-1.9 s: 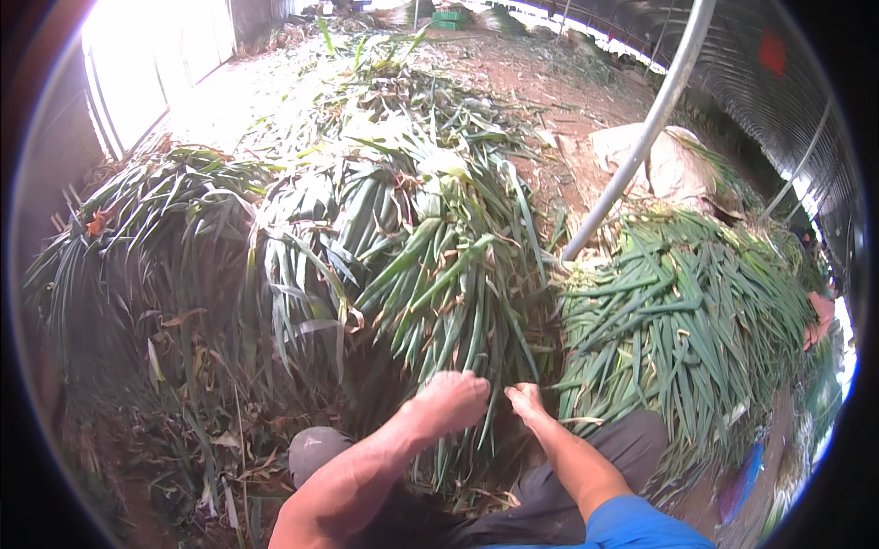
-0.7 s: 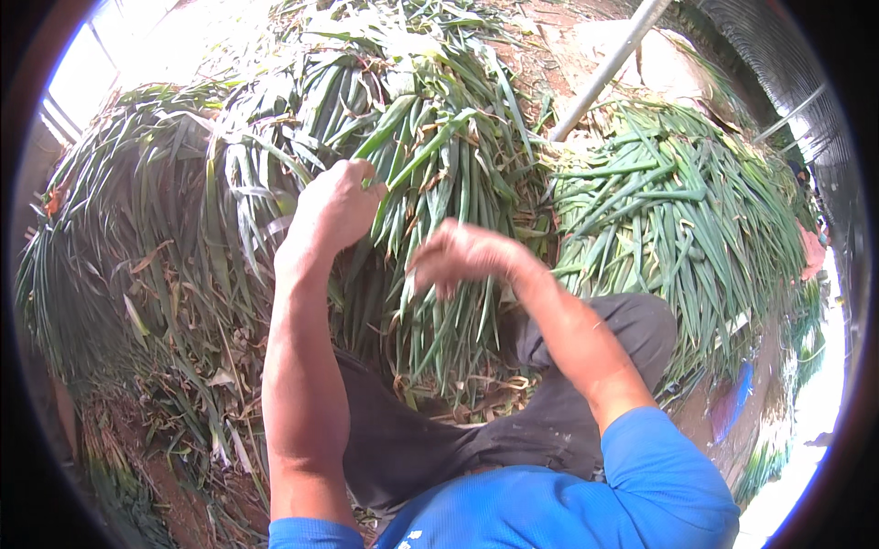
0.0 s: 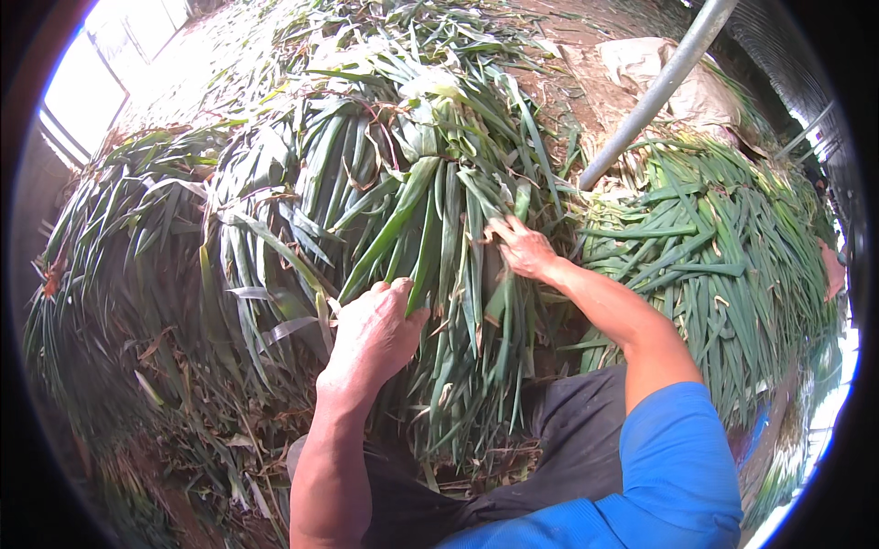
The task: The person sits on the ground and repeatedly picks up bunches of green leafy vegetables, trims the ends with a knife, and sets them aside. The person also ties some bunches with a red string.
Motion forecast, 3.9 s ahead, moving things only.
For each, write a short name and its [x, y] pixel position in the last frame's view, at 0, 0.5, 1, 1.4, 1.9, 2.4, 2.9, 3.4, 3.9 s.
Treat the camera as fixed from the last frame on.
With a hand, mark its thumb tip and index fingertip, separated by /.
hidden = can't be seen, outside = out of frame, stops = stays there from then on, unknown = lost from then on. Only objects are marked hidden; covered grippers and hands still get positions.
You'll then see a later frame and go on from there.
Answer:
large bundle of green onions: [442, 226] [446, 227] [438, 209] [462, 203] [461, 190] [460, 195] [453, 208] [456, 203] [440, 209]
red string: [391, 135] [391, 135] [391, 135] [391, 135] [386, 125] [384, 167] [564, 302] hidden hidden
left hand: [423, 317]/[406, 287] [427, 318]/[407, 284] [455, 277]/[398, 260] [461, 285]/[437, 276] [456, 289]/[432, 274] [450, 294]/[425, 280] [439, 322]/[411, 300] [438, 302]/[404, 274] [455, 274]/[402, 247]
right hand: [499, 248]/[493, 228] [506, 196]/[503, 197] [432, 187]/[452, 156] [447, 195]/[462, 173] [390, 149]/[398, 147] [459, 212]/[463, 221] [616, 378]/[619, 382] [645, 393]/[639, 403] [494, 219]/[495, 211]

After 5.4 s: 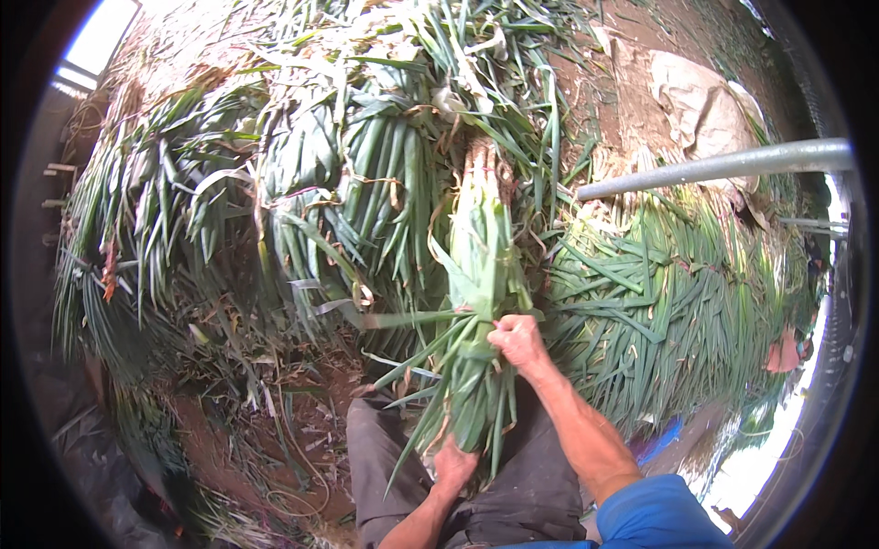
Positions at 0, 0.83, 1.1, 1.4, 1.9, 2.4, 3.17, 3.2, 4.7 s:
large bundle of green onions: [481, 288] [388, 305] [285, 265] [277, 214] stops
smaller bundle of green onions: hidden hidden hidden [405, 222] [405, 222] [405, 222] [386, 140] [383, 140] [412, 145]
left hand: [480, 442]/[453, 421] [266, 523]/[243, 513] [232, 422]/[231, 413] [275, 442]/[270, 433] [266, 332]/[250, 316] [291, 180]/[250, 153] [270, 186]/[241, 164] stops
right hand: [494, 335]/[501, 341] [100, 93]/[123, 172] [149, 312]/[151, 296] [306, 400]/[310, 393] [449, 389]/[451, 381] [416, 271]/[416, 268] [385, 104]/[387, 97] [378, 110]/[380, 106] [432, 126]/[440, 130]

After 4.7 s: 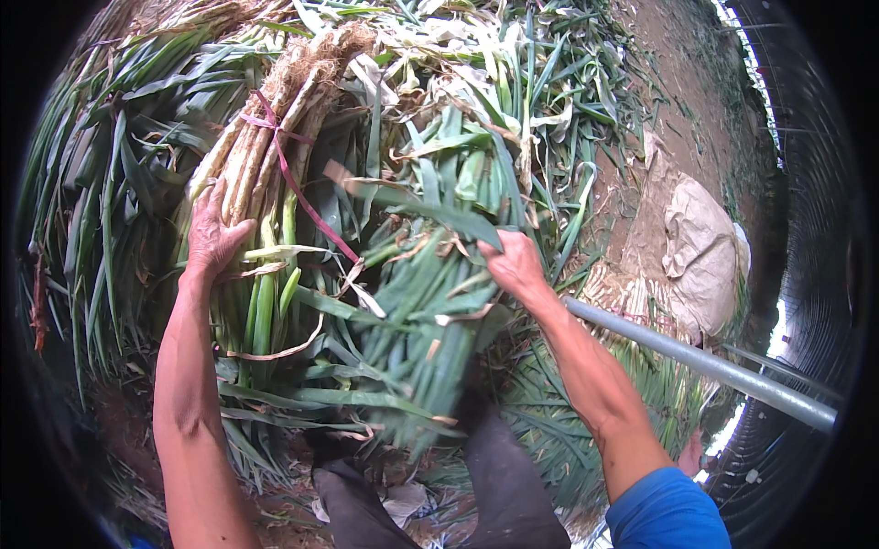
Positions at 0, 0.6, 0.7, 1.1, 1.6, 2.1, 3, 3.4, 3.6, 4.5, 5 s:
smaller bundle of green onions: [450, 254] [424, 296] [419, 301] [399, 305] [383, 322] [375, 319] [385, 310] [395, 305] [417, 321] [401, 318] [385, 327]
left hand: [248, 225]/[221, 178] [245, 222]/[219, 175] [244, 224]/[217, 176] [255, 222]/[225, 176] [250, 220]/[222, 174] [253, 214]/[221, 170] [354, 386]/[342, 386] [341, 416]/[328, 402] [340, 436]/[331, 427] [337, 405]/[330, 410] [244, 351]/[196, 336]
right hand: [484, 243]/[489, 246] [409, 415]/[422, 420] [404, 422]/[419, 428] [367, 436]/[373, 426] [358, 449]/[362, 435] [354, 434]/[361, 429] [399, 195]/[412, 188] [437, 250]/[454, 253] [483, 286]/[494, 298] [443, 246]/[455, 247] [394, 226]/[404, 206]

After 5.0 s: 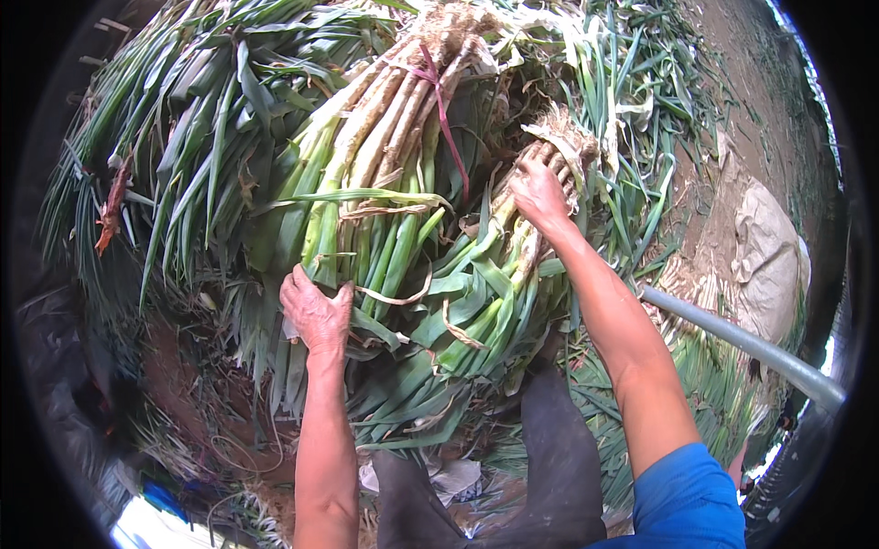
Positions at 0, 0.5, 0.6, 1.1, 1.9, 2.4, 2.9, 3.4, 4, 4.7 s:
large bundle of green onions: [364, 199] [353, 205] [360, 213] [375, 215] [363, 240] [369, 233] stops
smaller bundle of green onions: [492, 274] [488, 307] stops
long knife with orange handle: [113, 203] [113, 203] [113, 203] [113, 203] [113, 203] [113, 203] [120, 194] [89, 308] [433, 383] [423, 427]
long red strings: [439, 99] [407, 72] [426, 76] [508, 135] [486, 133] stops
left hand: [343, 287]/[294, 266] [353, 290]/[307, 262] [347, 295]/[308, 268] [289, 284]/[255, 262] [319, 325]/[287, 307] [403, 460]/[397, 453] [127, 209]/[102, 194] [97, 322]/[97, 286] [404, 486]/[407, 475] [323, 336]/[323, 325]
right hand: [510, 178]/[517, 162] [410, 90]/[414, 77] [426, 101]/[442, 94] [503, 155]/[512, 169] [455, 291]/[460, 248] [495, 469]/[497, 463] [488, 480]/[489, 476] [456, 480]/[456, 481] [425, 466]/[428, 454] [462, 502]/[459, 492]

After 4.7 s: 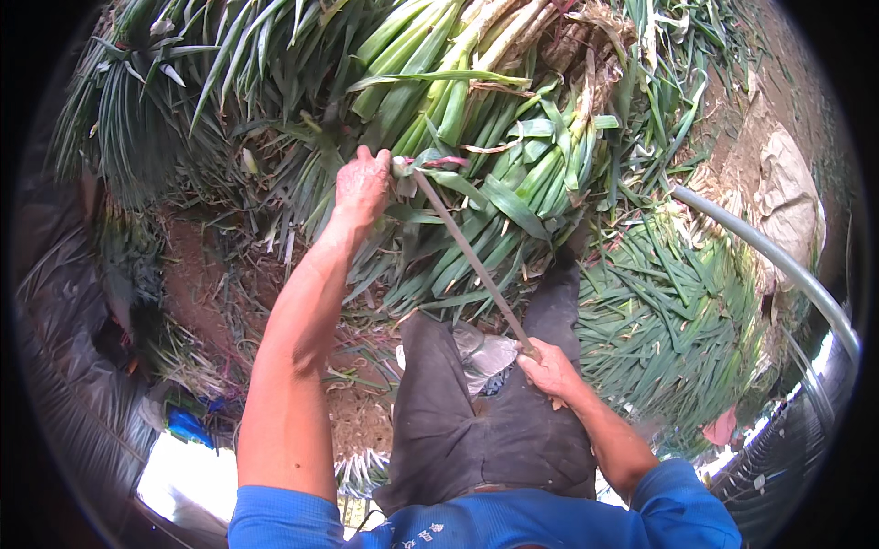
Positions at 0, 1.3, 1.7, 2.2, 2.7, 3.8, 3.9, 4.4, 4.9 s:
long knife with orange handle: [481, 274] [491, 277] [465, 266] [548, 167] [529, 104] [525, 247] [527, 251] [534, 278] [514, 287]
red string: [437, 163] [210, 130] [295, 181] hidden hidden hidden hidden hidden hidden
long red strings: outside outside outside outside outside [396, 50] [468, 126] [453, 210] [474, 161]
left hand: [380, 174]/[381, 163] [46, 165]/[74, 168] [441, 110]/[416, 112] outside outside [393, 142]/[391, 169] [460, 183]/[462, 200] [461, 244]/[460, 245] [479, 211]/[470, 210]
right hand: [521, 359]/[515, 350] [503, 348]/[507, 355] [488, 341]/[492, 359] [543, 264]/[538, 281] [510, 168]/[502, 186] [527, 318]/[524, 323] [533, 326]/[531, 333] [533, 358]/[528, 367] [521, 373]/[520, 382]

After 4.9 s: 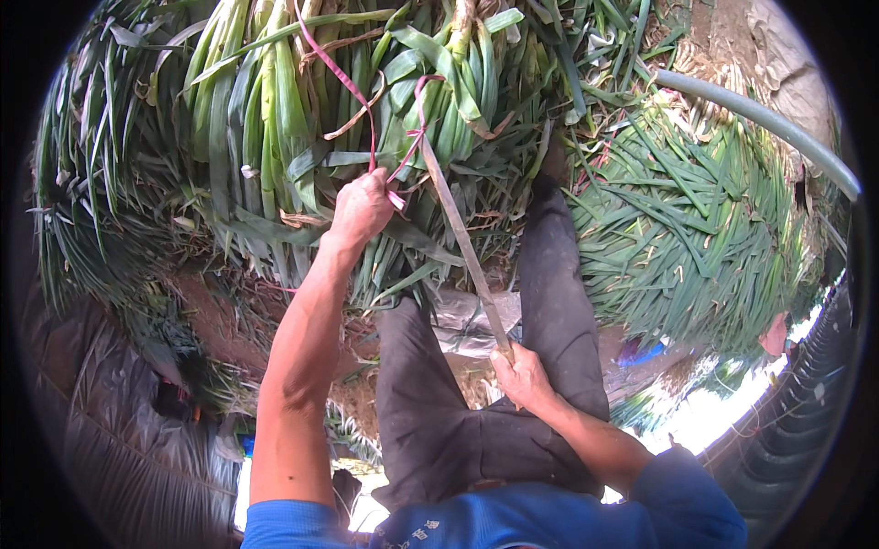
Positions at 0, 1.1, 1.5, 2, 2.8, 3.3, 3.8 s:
long knife with orange handle: [467, 254] [447, 266] [495, 195] [516, 68] [497, 101] [542, 174] [531, 218]
long red strings: [371, 130] [72, 210] outside outside outside [306, 71] [201, 307]
right hand: [493, 353]/[499, 361] [475, 344]/[481, 344] [512, 325]/[512, 329] [507, 121]/[503, 141] [488, 179]/[480, 204] [529, 231]/[525, 246] [510, 270]/[506, 287]

